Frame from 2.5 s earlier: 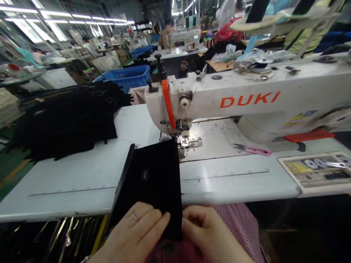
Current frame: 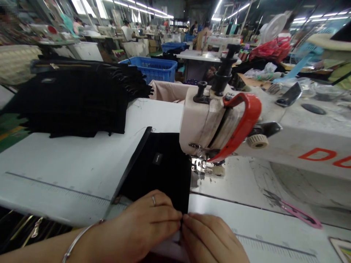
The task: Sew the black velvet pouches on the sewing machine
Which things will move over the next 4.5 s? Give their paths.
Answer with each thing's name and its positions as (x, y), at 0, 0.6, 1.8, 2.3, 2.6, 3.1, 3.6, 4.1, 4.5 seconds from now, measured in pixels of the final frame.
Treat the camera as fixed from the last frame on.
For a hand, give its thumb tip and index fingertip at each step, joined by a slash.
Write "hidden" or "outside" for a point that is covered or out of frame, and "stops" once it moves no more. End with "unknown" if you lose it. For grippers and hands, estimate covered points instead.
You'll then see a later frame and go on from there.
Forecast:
black velvet zip pouch: (159, 174) (163, 152) (166, 146) (165, 144) (164, 140) (166, 132) (157, 139) (145, 203) (146, 201)
left hand: (171, 229)/(185, 232) (177, 186)/(188, 191) (186, 179)/(189, 183) (184, 176)/(188, 178) (181, 172)/(189, 175) (181, 158)/(188, 161) (179, 169)/(185, 162) (178, 190)/(192, 177) (178, 193)/(190, 179)

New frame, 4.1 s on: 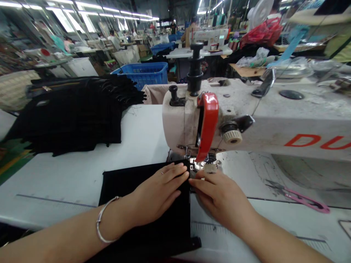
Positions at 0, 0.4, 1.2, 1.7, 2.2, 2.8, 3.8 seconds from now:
black velvet zip pouch: (147, 208) (148, 207) (146, 202) (149, 202) (148, 200) (148, 182) (153, 186)
left hand: (178, 191)/(191, 176) (178, 194)/(189, 179) (162, 208)/(187, 207) (188, 243)/(194, 216) (174, 237)/(185, 219) (141, 195)/(146, 179) (148, 212)/(162, 208)
right hand: (200, 187)/(188, 183) (201, 193)/(190, 193) (201, 224)/(192, 228) (206, 227)/(206, 238) (197, 195)/(185, 195) (188, 184)/(182, 181) (175, 201)/(170, 190)

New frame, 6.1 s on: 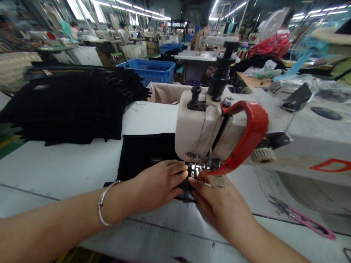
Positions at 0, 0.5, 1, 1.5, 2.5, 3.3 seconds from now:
black velvet zip pouch: (152, 159) (153, 156) (159, 143) (156, 150) (156, 147) (146, 149)
left hand: (185, 194)/(190, 181) (188, 187)/(189, 185) (179, 177)/(183, 177) (186, 178)/(188, 179) (186, 171)/(189, 171) (182, 170)/(184, 169)
right hand: (197, 190)/(190, 183) (198, 188)/(189, 179) (203, 181)/(206, 184) (197, 185)/(191, 183) (198, 176)/(192, 172) (194, 177)/(192, 178)

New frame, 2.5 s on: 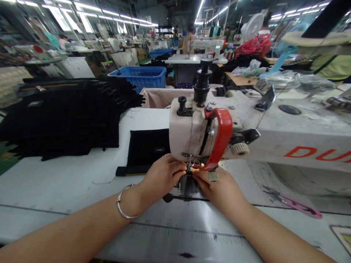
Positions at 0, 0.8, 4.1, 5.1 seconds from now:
black velvet zip pouch: (154, 151) (145, 154) hidden hidden
black velvet zip pouch: (60, 115) (60, 115) outside hidden
left hand: (185, 171)/(188, 170) (181, 170)/(183, 170) (107, 212)/(124, 181) unknown
right hand: (196, 175)/(190, 172) (193, 176)/(191, 177) (196, 245)/(186, 227) outside

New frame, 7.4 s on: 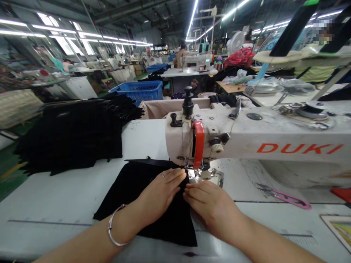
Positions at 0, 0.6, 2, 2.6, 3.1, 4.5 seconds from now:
black velvet zip pouch: (151, 199) (151, 195) (150, 198) (150, 196) (152, 186) (154, 166)
left hand: (178, 187)/(190, 176) (180, 185)/(188, 177) (168, 224)/(186, 211) (177, 238)/(195, 228) (178, 224)/(190, 217) (180, 189)/(186, 191)
right hand: (191, 203)/(179, 198) (191, 201)/(180, 196) (197, 247)/(196, 245) (200, 254)/(191, 253) (198, 243)/(188, 235) (196, 209)/(188, 200)

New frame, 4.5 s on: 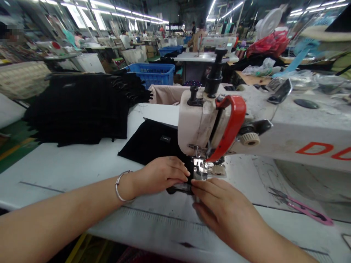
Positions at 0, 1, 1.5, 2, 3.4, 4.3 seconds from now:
black velvet zip pouch: (158, 152) (159, 137) (147, 150) hidden (154, 221) (155, 220)
left hand: (183, 180)/(189, 183) (186, 160)/(188, 161) (180, 172)/(189, 171) unknown
right hand: (198, 202)/(190, 192) (198, 183)/(190, 176) (199, 185)/(191, 178) (198, 186)/(190, 177) (190, 204)/(196, 190) outside

